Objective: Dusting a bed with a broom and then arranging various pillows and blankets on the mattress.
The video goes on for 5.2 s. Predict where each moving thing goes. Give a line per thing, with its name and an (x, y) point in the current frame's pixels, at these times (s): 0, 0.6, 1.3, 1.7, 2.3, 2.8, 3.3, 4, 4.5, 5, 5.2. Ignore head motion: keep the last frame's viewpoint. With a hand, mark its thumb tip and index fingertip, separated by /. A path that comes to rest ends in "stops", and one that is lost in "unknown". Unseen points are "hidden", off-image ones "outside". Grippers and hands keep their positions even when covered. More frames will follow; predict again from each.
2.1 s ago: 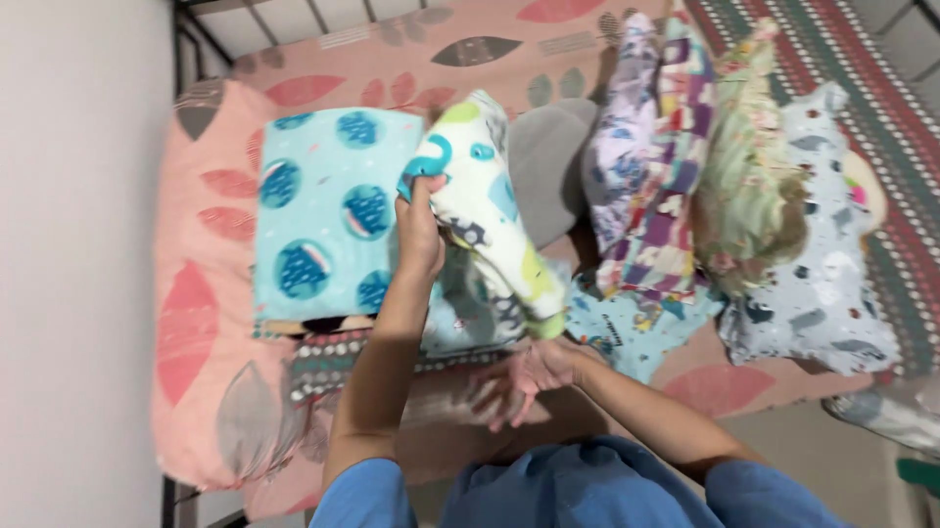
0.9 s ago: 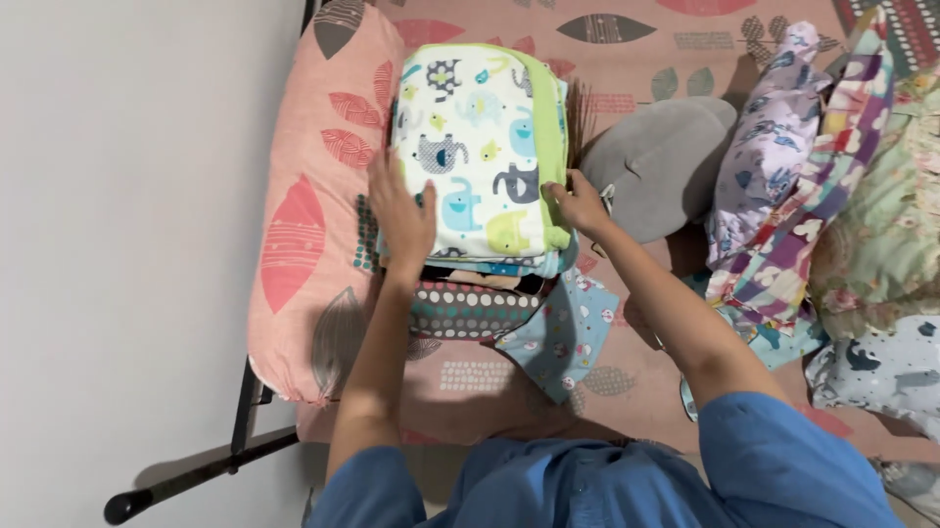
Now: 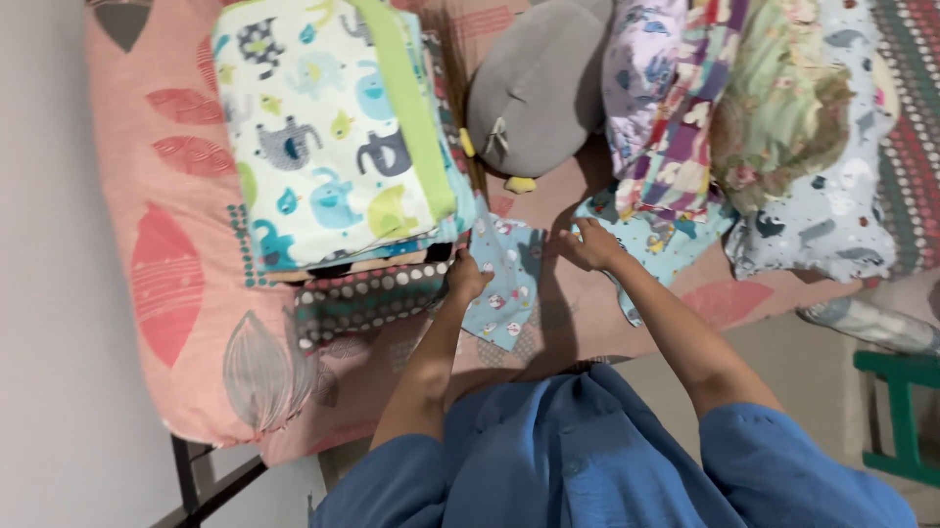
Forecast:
light blue cartoon-print folded cloth: (502, 279) (511, 135) (321, 125) (344, 131) (338, 142) stops
lilac Stitch-print pillow: (640, 73) (640, 73) (640, 73) (640, 73) (640, 73) (640, 73) (649, 17) (587, 66) (324, 156) (149, 232) (167, 229)
left hand: (500, 272)/(474, 250) (462, 148)/(435, 100) (264, 148)/(225, 125) (286, 135)/(220, 99) (382, 151)/(341, 129) (581, 201)/(569, 171) (654, 71)/(595, 46) (513, 29)/(488, 5) (314, 306)/(196, 275) (186, 328)/(209, 342) (190, 316)/(199, 328)
right hand: (561, 231)/(569, 219) (559, 178)/(546, 159) (403, 146)/(410, 132) (433, 165)/(443, 145) (565, 216)/(568, 210) (598, 211)/(602, 197) (681, 204)/(681, 196) (667, 106)/(608, 127) (329, 143)/(348, 84) (305, 221)/(308, 191) (339, 218)/(340, 180)

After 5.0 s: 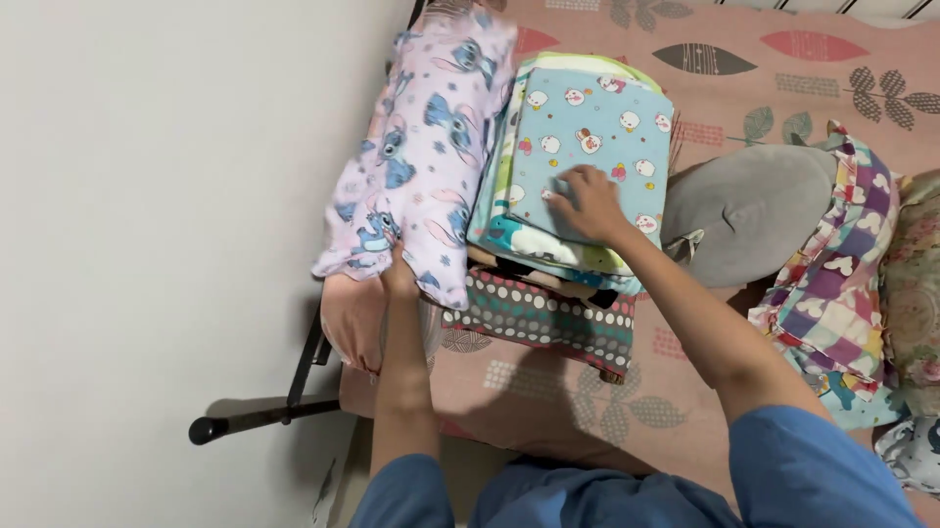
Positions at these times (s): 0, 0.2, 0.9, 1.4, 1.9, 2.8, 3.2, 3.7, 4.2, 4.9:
left hand: (406, 234)/(400, 256) (403, 229)/(393, 244) (557, 199)/(553, 159) (690, 286)/(682, 244) outside outside outside outside outside outside
right hand: (548, 194)/(557, 175) (565, 206)/(575, 180) (571, 246)/(583, 208) (771, 381)/(797, 358) outside outside outside outside outside outside

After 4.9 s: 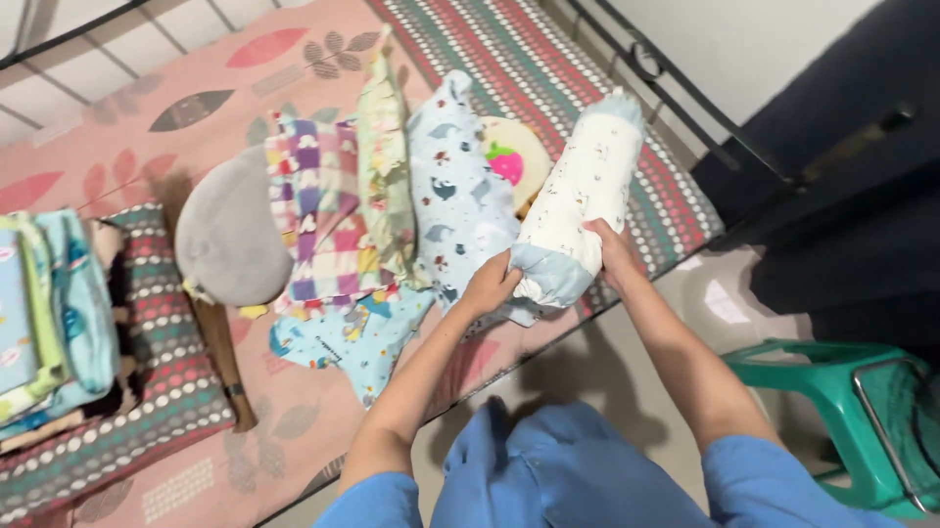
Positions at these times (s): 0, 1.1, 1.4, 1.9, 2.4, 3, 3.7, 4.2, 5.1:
small white bolster with blue ends: (582, 198) (398, 186) stops
pale blue whale-print pillow: (463, 198) (469, 206) (475, 207) (344, 159) outside outside outside outside outside
green floral ruffled pillow: (386, 169) (348, 194) (335, 187) (332, 217) stops
left hand: (524, 267)/(523, 248) (329, 255)/(317, 255) (346, 255)/(322, 250) (308, 300)/(290, 291) outside outside outside outside (96, 363)/(83, 327)
right hand: (578, 216)/(588, 217) (469, 188)/(502, 171) (471, 186)/(484, 190) (376, 204)/(402, 212) (156, 481)/(174, 484) outside outside outside (123, 394)/(116, 360)

